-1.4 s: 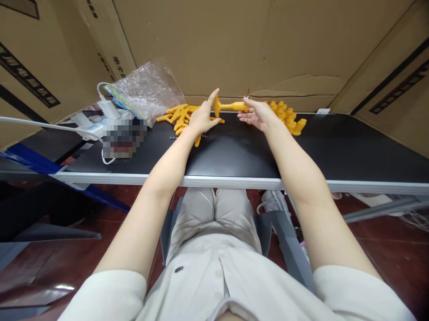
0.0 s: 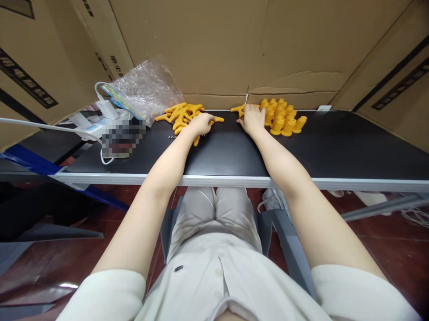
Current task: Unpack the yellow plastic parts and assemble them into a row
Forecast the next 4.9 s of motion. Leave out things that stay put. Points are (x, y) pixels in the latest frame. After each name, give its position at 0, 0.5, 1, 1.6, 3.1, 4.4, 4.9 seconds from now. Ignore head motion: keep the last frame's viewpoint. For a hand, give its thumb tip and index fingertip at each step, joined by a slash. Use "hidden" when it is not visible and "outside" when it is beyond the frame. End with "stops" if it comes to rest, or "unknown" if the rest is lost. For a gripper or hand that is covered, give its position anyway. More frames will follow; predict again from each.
yellow T-shaped corkscrew handle: (210, 119) (210, 119) (210, 119) (210, 119) (214, 128) (216, 115) (216, 112)
yellow plastic corkscrew sleeve: hidden hidden hidden hidden (244, 127) (240, 112) (237, 110)
left hand: (209, 123)/(215, 124) (209, 124)/(215, 125) (210, 124)/(215, 124) (210, 124)/(216, 125) (217, 129)/(215, 125) (216, 117)/(216, 113) (213, 116)/(216, 108)
right hand: (235, 118)/(244, 109) (240, 119)/(241, 113) (239, 119)/(238, 114) (245, 119)/(243, 111) (242, 128)/(246, 125) (237, 119)/(233, 111) (235, 120)/(234, 102)

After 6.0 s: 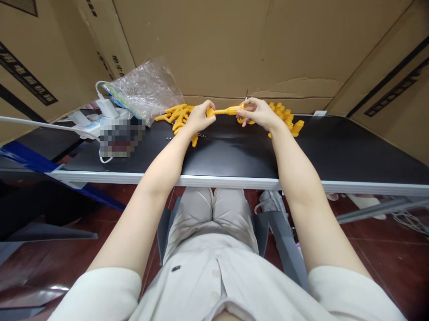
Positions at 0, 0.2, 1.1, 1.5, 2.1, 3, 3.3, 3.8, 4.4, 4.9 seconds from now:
right hand: (229, 106)/(235, 108) (241, 91)/(234, 113) (240, 89)/(233, 114) (240, 89)/(233, 113) (235, 93)/(233, 108) (239, 90)/(232, 112) (240, 90)/(233, 113) (231, 102)/(234, 110) (232, 100)/(234, 111) (235, 103)/(235, 108)

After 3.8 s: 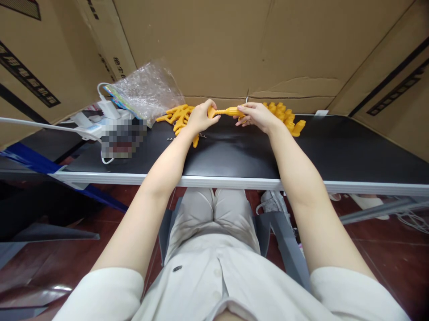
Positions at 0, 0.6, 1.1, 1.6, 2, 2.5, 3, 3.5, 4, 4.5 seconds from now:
yellow T-shaped corkscrew handle: (215, 112) (215, 113) (216, 112) (232, 99) (233, 108) stops
yellow plastic corkscrew sleeve: (235, 111) (235, 112) (235, 111) (241, 100) (236, 113) (238, 119) stops
yellow T-shaped corkscrew handle: hidden hidden hidden hidden hidden (196, 137) (198, 134) (200, 130) (202, 96) (206, 104)
yellow plastic corkscrew sleeve: hidden hidden hidden hidden hidden hidden (275, 131) (274, 131) (242, 125) (236, 118)
left hand: (216, 118)/(216, 111) (215, 119)/(217, 111) (217, 118)/(218, 105) (214, 121)/(216, 115) (213, 122)/(215, 119) (205, 123)/(209, 122) unknown
right hand: (232, 102)/(235, 110) (233, 101)/(235, 111) (236, 104)/(236, 109) (237, 104)/(236, 96) (236, 122)/(231, 114) (258, 98)/(258, 98) (273, 123)/(279, 117) (274, 127)/(273, 120) (241, 126)/(241, 120) (236, 123)/(233, 116)

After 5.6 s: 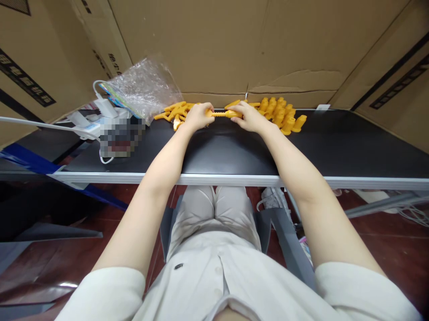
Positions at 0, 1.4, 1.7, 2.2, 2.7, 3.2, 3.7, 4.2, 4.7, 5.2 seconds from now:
yellow plastic corkscrew sleeve: (234, 114) (235, 107) (237, 105) (235, 104) (235, 106) stops
right hand: (228, 120)/(225, 110) (239, 89)/(237, 112) (243, 87)/(238, 112) (235, 94)/(239, 108) (237, 88)/(235, 108) (233, 102)/(235, 103) (232, 97)/(239, 109) (237, 90)/(239, 113) (232, 107)/(238, 106) (235, 93)/(238, 111)

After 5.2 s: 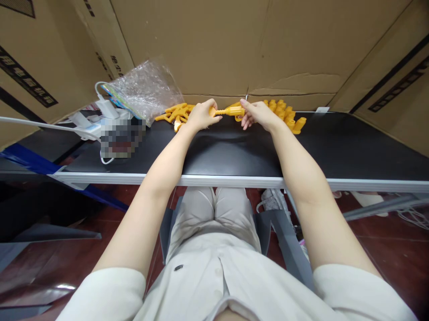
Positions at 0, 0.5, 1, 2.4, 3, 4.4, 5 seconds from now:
yellow T-shaped corkscrew handle: (217, 112) (216, 112) (217, 110) (228, 106) stops
yellow T-shaped corkscrew handle: hidden hidden hidden hidden (197, 125) (205, 120) (214, 120)
yellow plastic corkscrew sleeve: hidden hidden hidden (277, 125) (277, 125) (234, 120) (230, 120)
left hand: (217, 119)/(217, 112) (216, 120)/(216, 112) (214, 121)/(218, 105) (210, 123)/(211, 121) (199, 130)/(201, 124) (205, 122)/(210, 121) (214, 123)/(220, 121)
right hand: (235, 96)/(238, 113) (236, 95)/(239, 112) (239, 92)/(238, 106) (226, 121)/(230, 111) (271, 116)/(275, 113) (231, 129)/(233, 119) (231, 125)/(227, 119)

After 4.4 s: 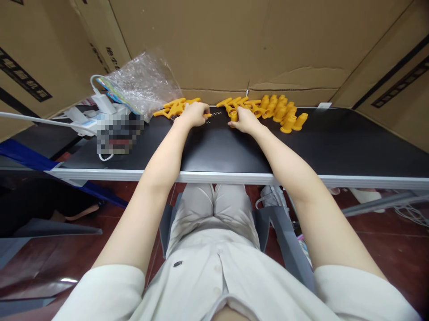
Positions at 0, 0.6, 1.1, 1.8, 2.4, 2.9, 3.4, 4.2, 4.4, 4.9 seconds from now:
yellow T-shaped corkscrew handle: (204, 116) (213, 115) (211, 109) (213, 112) (213, 110) (211, 108) stops
yellow plastic corkscrew sleeve: (234, 116) (230, 115) (231, 112) (233, 110) (233, 111) (232, 108) (235, 106) (231, 105) stops
left hand: (204, 118)/(209, 116) (214, 119)/(219, 116) (214, 109)/(211, 101) (211, 118)/(213, 114) (212, 117)/(212, 110) (211, 117)/(212, 105) (214, 116)/(214, 103) stops
right hand: (230, 125)/(233, 115) (231, 121)/(227, 115) (230, 119)/(228, 111) (234, 116)/(228, 108) (226, 118)/(224, 106) (227, 113)/(232, 108) (239, 87)/(233, 112) (229, 102)/(233, 107) (229, 99)/(234, 108) (231, 93)/(234, 109)

